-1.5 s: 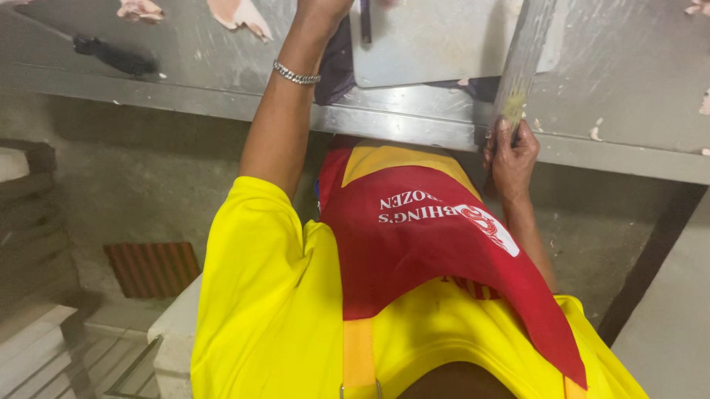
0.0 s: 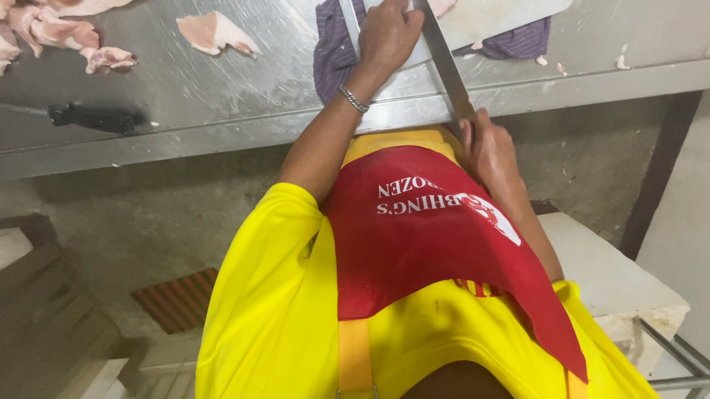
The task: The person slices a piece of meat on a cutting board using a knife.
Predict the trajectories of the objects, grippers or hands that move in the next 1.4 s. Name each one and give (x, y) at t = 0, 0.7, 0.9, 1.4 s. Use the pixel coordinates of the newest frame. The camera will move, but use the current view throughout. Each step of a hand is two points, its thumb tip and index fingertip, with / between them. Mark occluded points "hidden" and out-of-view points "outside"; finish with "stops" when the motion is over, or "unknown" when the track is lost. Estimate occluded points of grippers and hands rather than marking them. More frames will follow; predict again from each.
long kitchen knife: (446, 64) (439, 39) (434, 31) (447, 34)
left hand: (413, 13)/(403, 21) (412, 15)/(398, 27) (410, 17)/(399, 27) (425, 23)/(402, 5)
right hand: (463, 120)/(474, 122) (459, 76)/(464, 66) (453, 56)/(457, 50) (463, 71)/(472, 72)

